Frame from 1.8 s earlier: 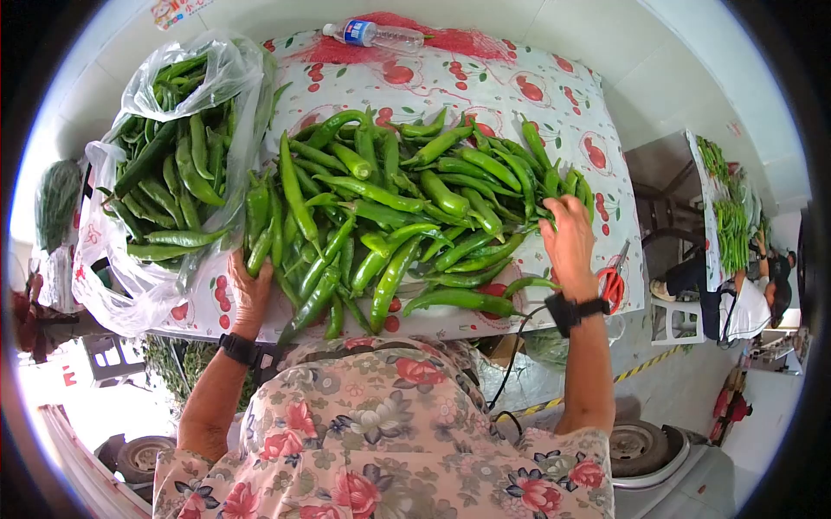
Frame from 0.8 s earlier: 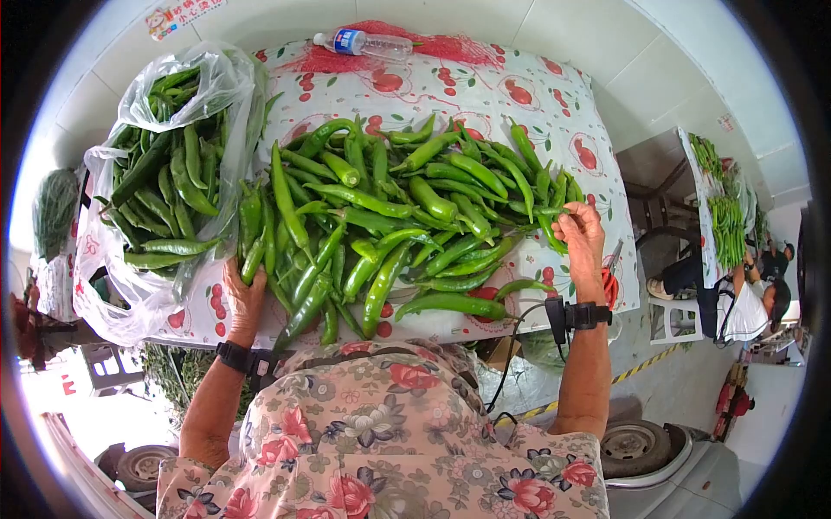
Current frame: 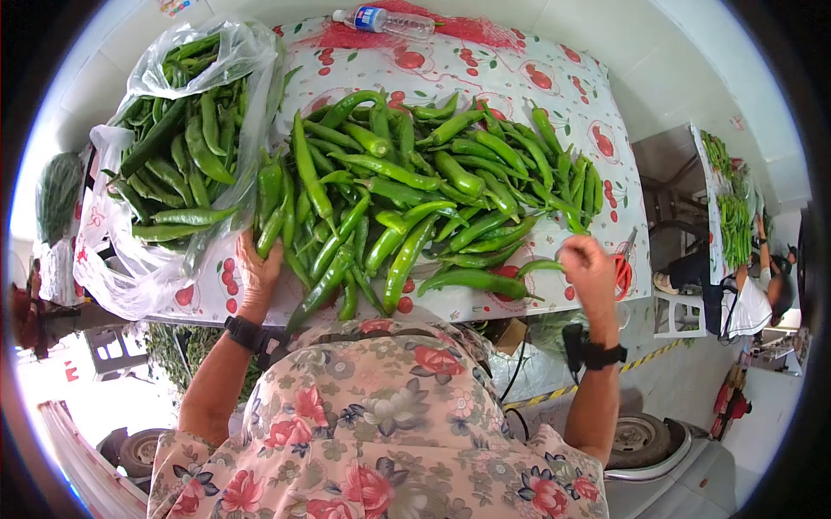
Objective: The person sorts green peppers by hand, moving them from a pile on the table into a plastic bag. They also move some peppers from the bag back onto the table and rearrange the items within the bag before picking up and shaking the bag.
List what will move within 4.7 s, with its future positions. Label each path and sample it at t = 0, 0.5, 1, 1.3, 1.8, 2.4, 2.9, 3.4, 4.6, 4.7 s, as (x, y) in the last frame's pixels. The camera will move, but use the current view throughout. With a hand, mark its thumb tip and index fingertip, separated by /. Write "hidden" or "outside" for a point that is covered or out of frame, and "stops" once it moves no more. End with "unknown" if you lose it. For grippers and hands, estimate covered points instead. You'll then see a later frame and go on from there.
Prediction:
long dark green pepper: (325, 285) (325, 285) (325, 285) (325, 285) (325, 285) (334, 264) (339, 275) (335, 272) (367, 253) (404, 238)
large tapered green pepper: (475, 279) (475, 279) (462, 276) (474, 245) (462, 251) (440, 262) (440, 262) (440, 262) hidden hidden
handful of thick green peppers: (270, 201) (270, 201) (286, 201) (312, 174) (304, 187) stops
left hand: (276, 243)/(255, 219) (282, 270)/(250, 225) (317, 294)/(269, 224) (339, 273)/(293, 198) (299, 270)/(289, 229) (333, 290)/(324, 273) (333, 298)/(331, 281) (329, 294)/(331, 275) (307, 275)/(312, 253) (285, 267)/(288, 247)
right hand: (562, 257)/(564, 248) (437, 332)/(429, 319) (391, 304)/(376, 287) (409, 267)/(393, 253) (445, 267)/(440, 255) (396, 304)/(392, 295) (386, 254)/(387, 236) (390, 256)/(385, 234) (400, 245)/(395, 218) (427, 223)/(425, 196)

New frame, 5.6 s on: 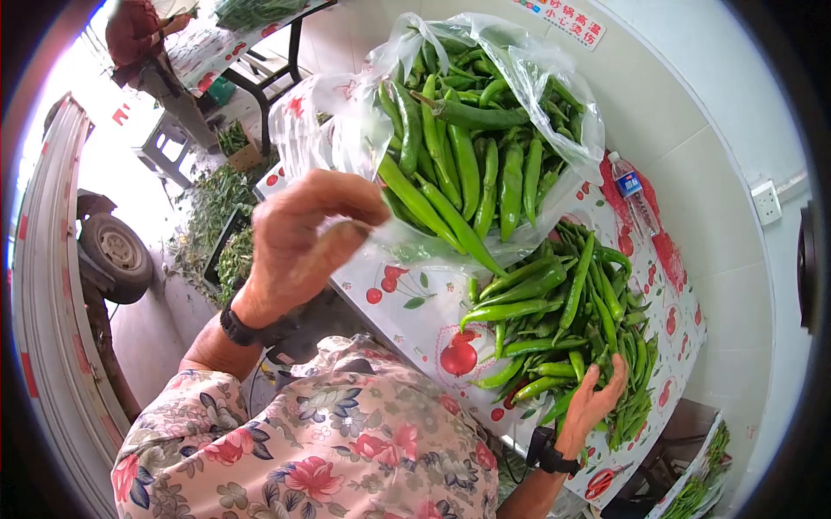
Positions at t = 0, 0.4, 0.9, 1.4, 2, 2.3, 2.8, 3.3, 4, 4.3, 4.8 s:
clear plastic bag of peppers: (461, 140) (461, 140) (436, 118) (452, 110) (453, 117) (462, 116) (455, 116) (440, 98) (421, 84) (431, 96) (448, 102)
left hand: (357, 226)/(368, 201) (330, 153)/(290, 96) (242, 63)/(270, 60) (310, 115)/(346, 115) (397, 190)/(398, 173) (400, 191)/(400, 178) (406, 204)/(409, 188) (399, 240)/(416, 236) (261, 136)/(294, 171) (334, 171)/(372, 173) (281, 86)/(321, 104)
right hand: (598, 369)/(618, 356) (546, 329)/(560, 309) (454, 233)/(476, 160) (459, 231)/(459, 167) (458, 235)/(458, 172) (458, 238)/(460, 174) (451, 228)/(456, 176) (437, 185)/(453, 151) (436, 162)/(446, 116) (422, 137)/(427, 92) (427, 151)/(446, 110)

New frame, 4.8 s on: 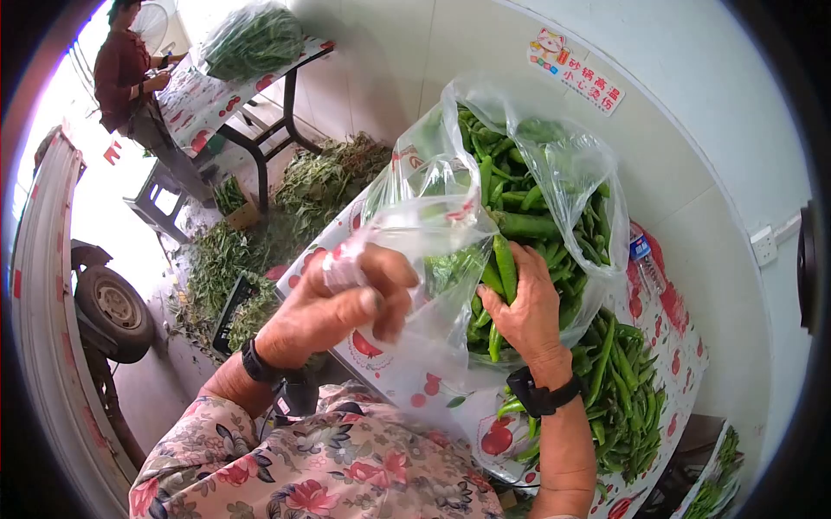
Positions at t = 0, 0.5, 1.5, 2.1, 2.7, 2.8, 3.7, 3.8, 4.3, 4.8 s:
clear plastic bag of peppers: (500, 227) (481, 238) (482, 223) (479, 225) (489, 223) (489, 226) (506, 225) (505, 225) (511, 239) (505, 262)
left hand: (371, 300)/(407, 297) (280, 343)/(326, 347) (320, 426)/(418, 388) (366, 433)/(443, 393) (385, 407)/(444, 375) (412, 390)/(460, 344) (471, 309)/(486, 293) (470, 311)/(484, 295) (470, 310)/(475, 305) (428, 356)/(426, 315)
right hand: (483, 288)/(504, 245) (523, 306)/(531, 268) (505, 243)/(513, 187) (492, 216)/(500, 167) (553, 196)/(551, 180) (579, 180)/(578, 163) (580, 178)/(585, 153) (586, 182)/(591, 154) (646, 357)/(649, 339) (602, 442)/(600, 436)

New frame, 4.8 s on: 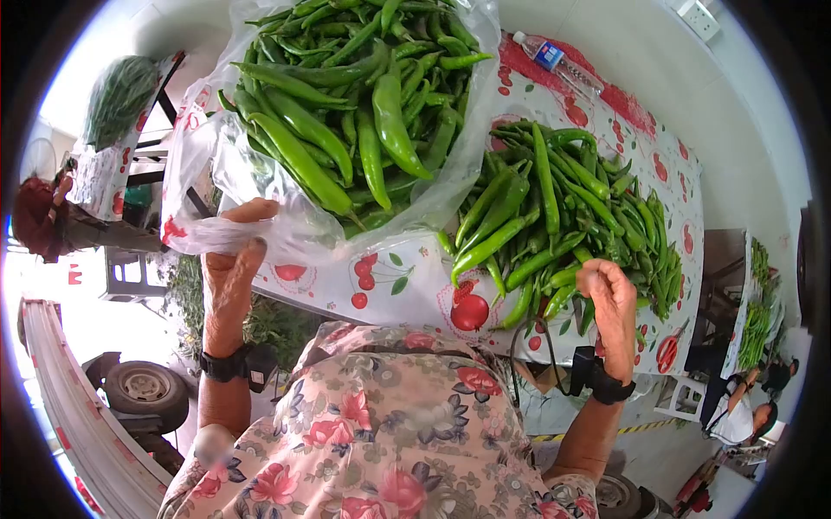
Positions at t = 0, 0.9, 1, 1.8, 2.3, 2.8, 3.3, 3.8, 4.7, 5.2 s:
clear plastic bag of peppers: (348, 119) (353, 100) stops
handful of thick green peppers: (500, 221) (500, 221) (500, 221) (501, 213) (512, 224) (515, 156) (355, 40) (333, 53) (341, 66) (341, 66)
left hand: (261, 242)/(262, 207) (490, 256)/(514, 201) (498, 263)/(519, 199) (488, 252)/(492, 184) (500, 273)/(500, 191) (520, 231)/(495, 122) (366, 64)/(345, 28) (323, 66)/(309, 25) (400, 130)/(412, 84) (501, 288)/(520, 265)
right hand: (591, 274)/(586, 267) (575, 351)/(573, 343) (598, 343)/(595, 336) (581, 323)/(589, 310) (568, 308)/(572, 292) (556, 300)/(561, 280) (553, 298)/(561, 282) (553, 298)/(561, 281) (574, 306)/(560, 300) (560, 289)/(555, 275)

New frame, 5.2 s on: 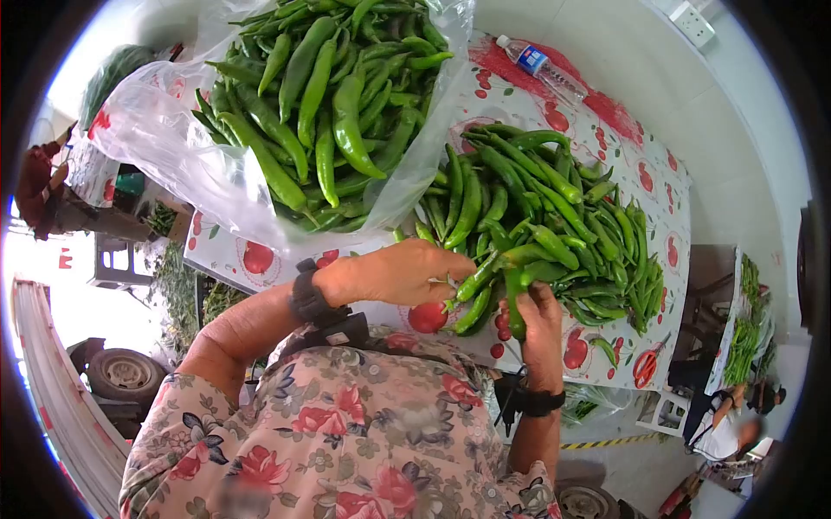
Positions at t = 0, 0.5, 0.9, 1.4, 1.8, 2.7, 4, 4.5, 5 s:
handful of long green peppers: hidden (463, 275) (474, 250) (494, 246) (354, 16) hidden hidden hidden hidden
handful of green peppers: hidden hidden (532, 273) (520, 271) (517, 280) (484, 111) (363, 35) stops
curved light green pepper: hidden hidden hidden hidden hidden hidden (463, 309) (463, 309) (492, 274)
left hand: (452, 290)/(474, 268) (472, 276)/(473, 250) (451, 274)/(457, 255) (474, 282)/(485, 249) (348, 118)/(384, 25) (439, 179)/(429, 120) (425, 280)/(444, 261) (430, 292)/(447, 262) (432, 263)/(430, 243)
right hand: (520, 295)/(517, 281) (481, 293)/(480, 284) (534, 298)/(527, 298) (520, 298)/(532, 255) (524, 284)/(539, 258) (419, 100)/(444, 79) (556, 313)/(553, 308) (509, 313)/(522, 296) (482, 288)/(487, 277)

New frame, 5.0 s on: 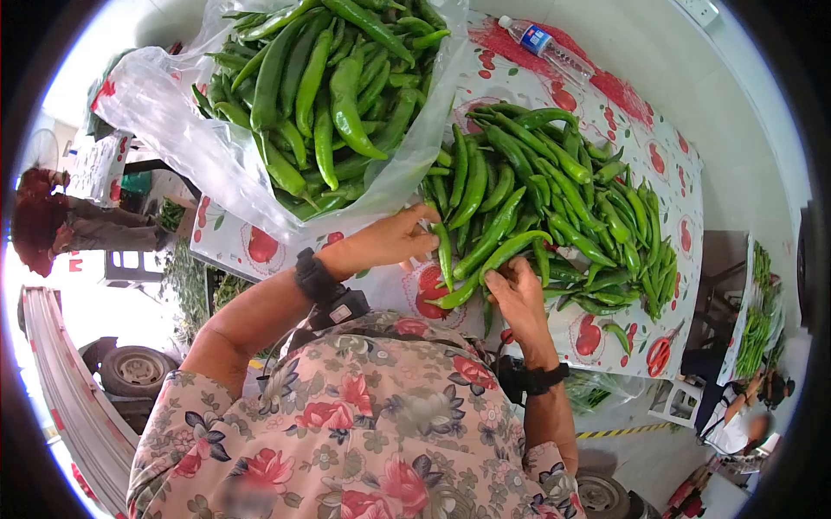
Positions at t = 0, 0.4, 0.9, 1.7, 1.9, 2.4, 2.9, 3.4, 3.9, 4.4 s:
long pointed green peppers: (490, 235) (479, 219) (478, 193) (534, 128) (507, 72) outside (261, 2) outside (303, 11) (303, 11)
curved light green pepper: (500, 256) (494, 236) (507, 221) (590, 217) (604, 199) (422, 11) hidden hidden hidden hidden
left hand: (438, 246)/(437, 226) (446, 255)/(439, 205) (447, 262)/(449, 210) (501, 239)/(513, 155) (498, 192)/(507, 115) (254, 62)/outside (249, 55)/(249, 18) (278, 21)/outside (282, 16)/outside (431, 246)/(458, 213)
right hand: (491, 271)/(496, 260) (467, 255)/(464, 243) (463, 249)/(462, 230) (530, 226)/(530, 213) (539, 204)/(545, 196) (414, 93)/(421, 47) (391, 88)/(395, 64) (451, 85)/(449, 73) (527, 128)/(526, 114) (491, 183)/(502, 151)

